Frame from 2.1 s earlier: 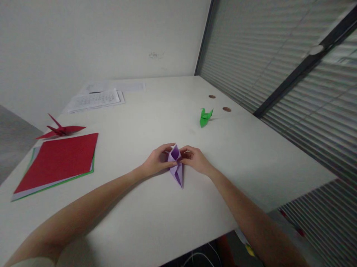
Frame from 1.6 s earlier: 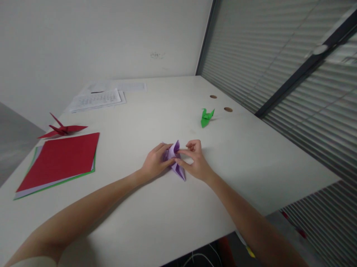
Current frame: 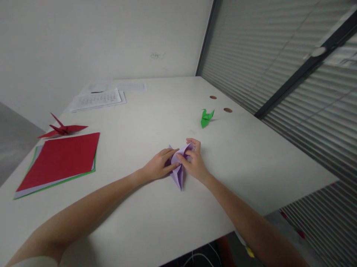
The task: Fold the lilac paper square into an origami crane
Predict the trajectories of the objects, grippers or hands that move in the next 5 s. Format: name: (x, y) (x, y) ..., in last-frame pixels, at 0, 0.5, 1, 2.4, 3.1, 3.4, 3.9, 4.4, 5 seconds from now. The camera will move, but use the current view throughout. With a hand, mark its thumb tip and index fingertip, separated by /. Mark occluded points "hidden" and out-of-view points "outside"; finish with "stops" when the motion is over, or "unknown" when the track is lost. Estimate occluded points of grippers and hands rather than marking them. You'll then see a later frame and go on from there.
lilac origami paper: (178, 165) (175, 155) (174, 157) (177, 163) (175, 164) (175, 165) (179, 159) (185, 159) (188, 166)
left hand: (179, 164)/(182, 152) (174, 152)/(173, 145) (171, 152)/(174, 150) (173, 154)/(175, 157) (172, 153)/(170, 160) (172, 153)/(173, 153) (177, 161)/(178, 155) (181, 172)/(184, 158) (181, 179)/(189, 167)
right hand: (177, 155)/(179, 159) (176, 158)/(180, 146) (178, 159)/(177, 142) (180, 161)/(180, 161) (177, 164)/(181, 162) (178, 158)/(179, 161) (181, 156)/(181, 151) (189, 145)/(191, 151) (199, 154)/(194, 149)

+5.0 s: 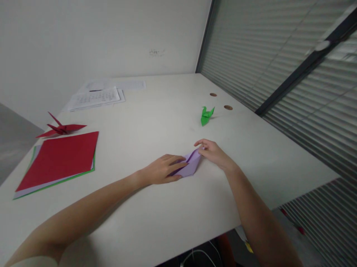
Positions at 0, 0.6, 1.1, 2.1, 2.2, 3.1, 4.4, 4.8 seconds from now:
lilac origami paper: (188, 165) (189, 163) (187, 160) (181, 154) (181, 154) (182, 153) (180, 155) (182, 158)
left hand: (181, 178)/(189, 165) (180, 176)/(190, 166) (178, 172)/(186, 167) (175, 158)/(177, 157) (175, 158)/(178, 157) (173, 153)/(174, 149) (172, 152)/(171, 150) (177, 167)/(183, 156)
right hand: (199, 152)/(194, 147) (201, 150)/(197, 150) (195, 153)/(193, 146) (183, 155)/(180, 146) (182, 156)/(178, 151) (184, 149)/(187, 145) (185, 150)/(186, 150) (186, 157)/(181, 153)

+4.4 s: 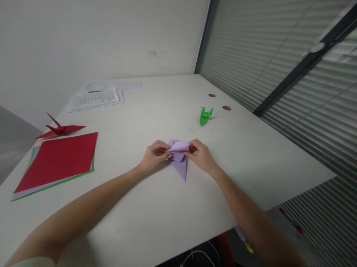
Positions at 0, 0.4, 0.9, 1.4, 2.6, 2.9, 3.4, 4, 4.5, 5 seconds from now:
left hand: (171, 153)/(170, 150) (176, 167)/(182, 156) (179, 168)/(177, 153) (172, 158)/(176, 151) (173, 159)/(178, 152) (175, 162)/(179, 154) (173, 161)/(180, 155) (172, 159)/(176, 151) (174, 161)/(179, 154) (172, 158)/(176, 150)
right hand: (183, 151)/(185, 150) (185, 157)/(180, 153) (182, 155)/(180, 147) (181, 157)/(178, 152) (185, 155)/(185, 154) (184, 160)/(184, 159) (182, 163)/(182, 163) (181, 163)/(181, 164) (183, 159)/(182, 160) (185, 158)/(185, 158)

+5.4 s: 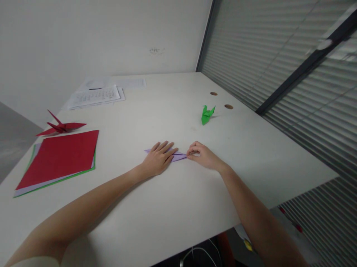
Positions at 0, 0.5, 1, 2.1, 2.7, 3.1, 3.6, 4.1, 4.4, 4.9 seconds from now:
left hand: (173, 157)/(178, 150) (175, 161)/(182, 153) (178, 163)/(184, 156) (177, 163)/(183, 156) stops
right hand: (187, 156)/(187, 157) (186, 156)/(186, 155) (186, 155)/(187, 158) (195, 155)/(194, 158) (192, 155)/(191, 158) (190, 155)/(189, 157) (193, 155)/(191, 159) (189, 156)/(182, 157) (193, 156)/(185, 157) (197, 149)/(186, 149)

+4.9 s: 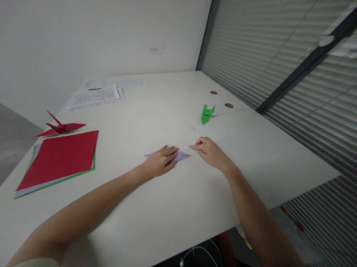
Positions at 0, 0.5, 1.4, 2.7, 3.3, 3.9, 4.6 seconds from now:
lilac origami paper: (177, 156) (177, 156) (174, 154) (173, 157) (174, 156) (174, 155) (172, 150)
left hand: (176, 162)/(181, 155) (175, 160)/(181, 154) (171, 158)/(174, 144) (170, 160)/(178, 150) (172, 159)/(175, 148) (173, 160)/(176, 148) (170, 147)/(167, 149)
right hand: (197, 149)/(186, 149) (191, 150)/(185, 151) (181, 155)/(181, 150) (170, 177)/(175, 152) (180, 174)/(182, 150) (185, 147)/(185, 145) (181, 149)/(187, 128)

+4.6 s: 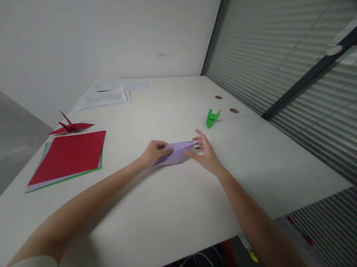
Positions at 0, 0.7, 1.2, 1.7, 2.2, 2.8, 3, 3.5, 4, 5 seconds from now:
lilac origami paper: (176, 153) (177, 160) (180, 167) (180, 170) (177, 159) (178, 155) (178, 154) (179, 154) (178, 157) (182, 175)
left hand: (175, 150)/(172, 152) (180, 152)/(180, 158) (183, 160)/(182, 164) (184, 162)/(182, 167) (178, 152)/(178, 157) (179, 152)/(179, 157) (179, 154)/(179, 160) (176, 152)/(179, 160) (179, 154)/(178, 161) (184, 164)/(185, 170)
right hand: (186, 152)/(192, 131) (181, 157)/(179, 157) (182, 152)/(185, 156) (181, 153)/(183, 158) (180, 156)/(186, 162) (181, 154)/(191, 162) (182, 152)/(193, 161) (183, 151)/(191, 161) (181, 153)/(191, 162) (184, 149)/(188, 155)

